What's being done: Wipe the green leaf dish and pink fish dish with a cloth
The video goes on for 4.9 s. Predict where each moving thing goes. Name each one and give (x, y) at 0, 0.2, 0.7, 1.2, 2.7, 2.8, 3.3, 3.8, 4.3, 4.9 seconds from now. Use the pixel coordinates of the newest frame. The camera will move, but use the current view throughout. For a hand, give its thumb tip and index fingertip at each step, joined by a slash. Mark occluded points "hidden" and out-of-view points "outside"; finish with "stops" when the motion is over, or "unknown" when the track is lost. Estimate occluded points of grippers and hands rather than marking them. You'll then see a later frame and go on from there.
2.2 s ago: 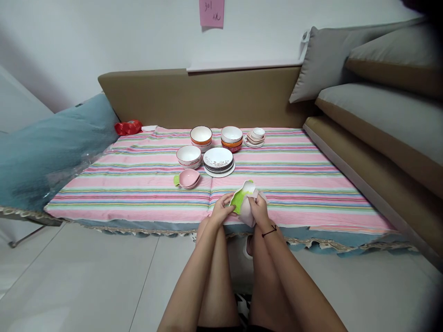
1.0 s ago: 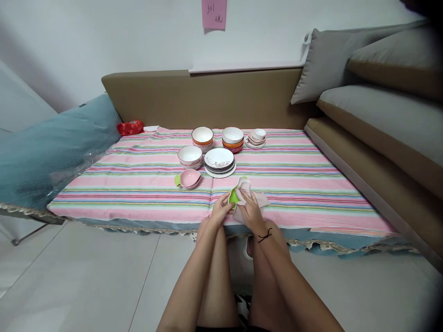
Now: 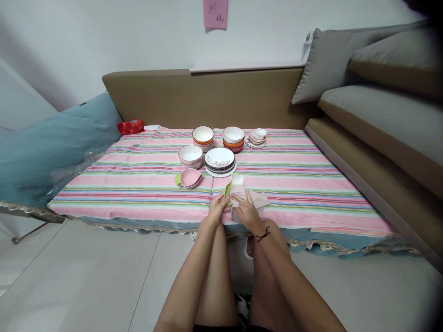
right hand: (229, 208)/(229, 199) (229, 208)/(229, 198) (230, 209)/(230, 198) (235, 204)/(236, 191) (241, 207)/(236, 192) (242, 206)/(235, 194) (230, 210)/(230, 200) (228, 210)/(228, 200) (230, 211)/(229, 202) (230, 210)/(230, 198)

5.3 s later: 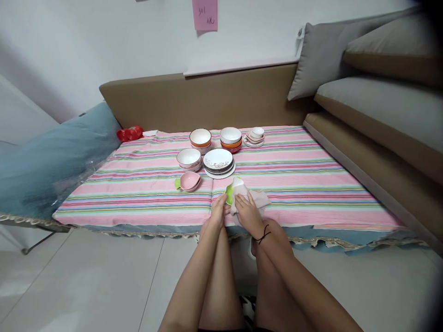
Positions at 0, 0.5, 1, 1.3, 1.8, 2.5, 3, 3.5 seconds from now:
left hand: (228, 195)/(228, 195) (231, 196)/(233, 198) (229, 195)/(229, 197) (227, 195)/(227, 192) (228, 197)/(226, 196) (227, 197)/(225, 189) (232, 201)/(229, 189) (235, 202)/(231, 190)
right hand: (232, 211)/(231, 200) (234, 209)/(234, 198) (233, 210)/(232, 202) (231, 212)/(230, 203) (228, 216)/(226, 206) (227, 216)/(224, 207) (239, 198)/(235, 195) (247, 193)/(240, 191)

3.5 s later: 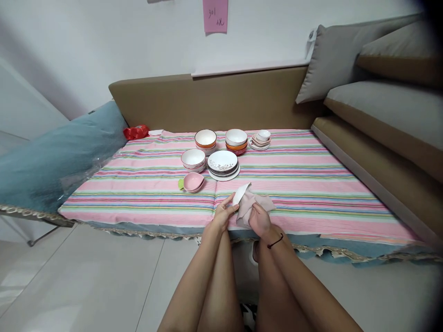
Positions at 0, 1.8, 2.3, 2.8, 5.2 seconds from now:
right hand: (252, 197)/(244, 194) (239, 206)/(235, 201) (241, 207)/(236, 201) (244, 207)/(240, 201) (233, 216)/(232, 209)

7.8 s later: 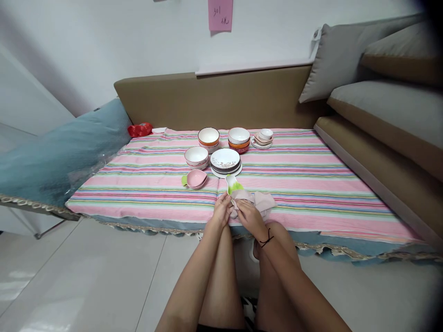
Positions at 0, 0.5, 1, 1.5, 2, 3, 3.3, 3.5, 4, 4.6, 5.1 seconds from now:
green and white leaf dish: (233, 187) (234, 187) (236, 187) (235, 187) (238, 188) (232, 191) (236, 192) (240, 194) (244, 202) (242, 209) (241, 211)
left hand: (233, 196)/(229, 194) (233, 196)/(230, 194) (234, 197)/(231, 194) (233, 196)/(230, 194) (236, 196)/(235, 195) (229, 196)/(228, 197) (233, 198)/(233, 197) (236, 202)/(238, 196) (236, 202)/(237, 207) (236, 201)/(237, 205) (237, 203)/(235, 209)
right hand: (239, 210)/(230, 202) (241, 210)/(232, 204) (237, 213)/(231, 200) (238, 213)/(231, 203) (243, 210)/(234, 203) (252, 201)/(247, 197) (246, 200)/(246, 202) (248, 200)/(250, 207) (267, 194)/(266, 187) (256, 197)/(258, 186) (256, 195)/(254, 201)

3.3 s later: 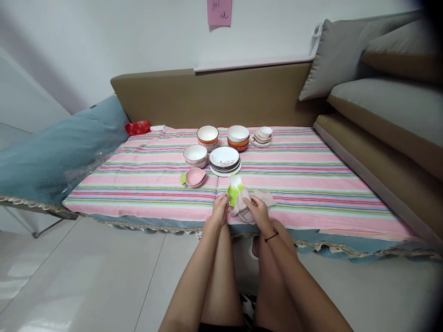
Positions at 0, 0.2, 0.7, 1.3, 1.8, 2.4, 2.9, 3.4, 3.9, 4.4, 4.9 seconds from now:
green and white leaf dish: (235, 190) (238, 193) (243, 200) (241, 208) (239, 209) (238, 169) (235, 169) (236, 170) (233, 172) (230, 169) (231, 169)
pale pink cloth: (249, 204) (252, 205) (256, 205) (251, 203) (251, 206) (251, 177) (247, 177) (248, 175) (246, 172) (243, 175) (244, 178)
left hand: (231, 196)/(232, 196) (235, 200)/(237, 194) (235, 200)/(236, 205) (234, 199)/(236, 204) (235, 201)/(233, 208) (228, 162)/(230, 160) (229, 160)/(231, 161) (225, 162)/(232, 164) stops
right hand: (245, 199)/(244, 200) (247, 198)/(249, 206) (266, 192)/(264, 185) (255, 195)/(257, 184) (254, 193)/(253, 199) (253, 158)/(252, 166) (252, 160)/(248, 163) (252, 163)/(249, 167) (254, 162)/(249, 168) (246, 166)/(247, 172) (244, 168)/(247, 176)

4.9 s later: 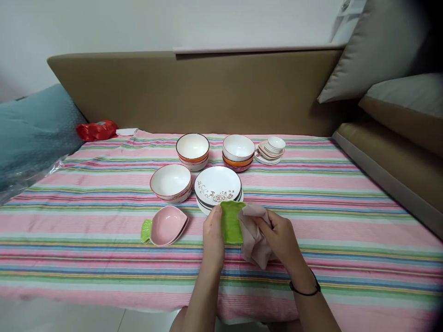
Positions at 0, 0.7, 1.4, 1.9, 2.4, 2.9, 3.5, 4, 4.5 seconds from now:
pale pink cloth: (255, 233) (262, 231) (265, 225) stops
left hand: (220, 206)/(230, 205) (218, 204)/(228, 208) (206, 202)/(217, 199) (218, 207)/(229, 202) (215, 205)/(225, 200) (212, 205)/(222, 200) (210, 204)/(219, 200) (226, 206)/(237, 204) (222, 203)/(231, 203)
right hand: (255, 216)/(261, 228) (267, 214)/(267, 217) (268, 221)/(266, 213) (266, 214)/(265, 205) (267, 210)/(266, 203) (266, 211)/(264, 206) (267, 217)/(265, 205) (267, 219)/(262, 220) (271, 218)/(278, 235)

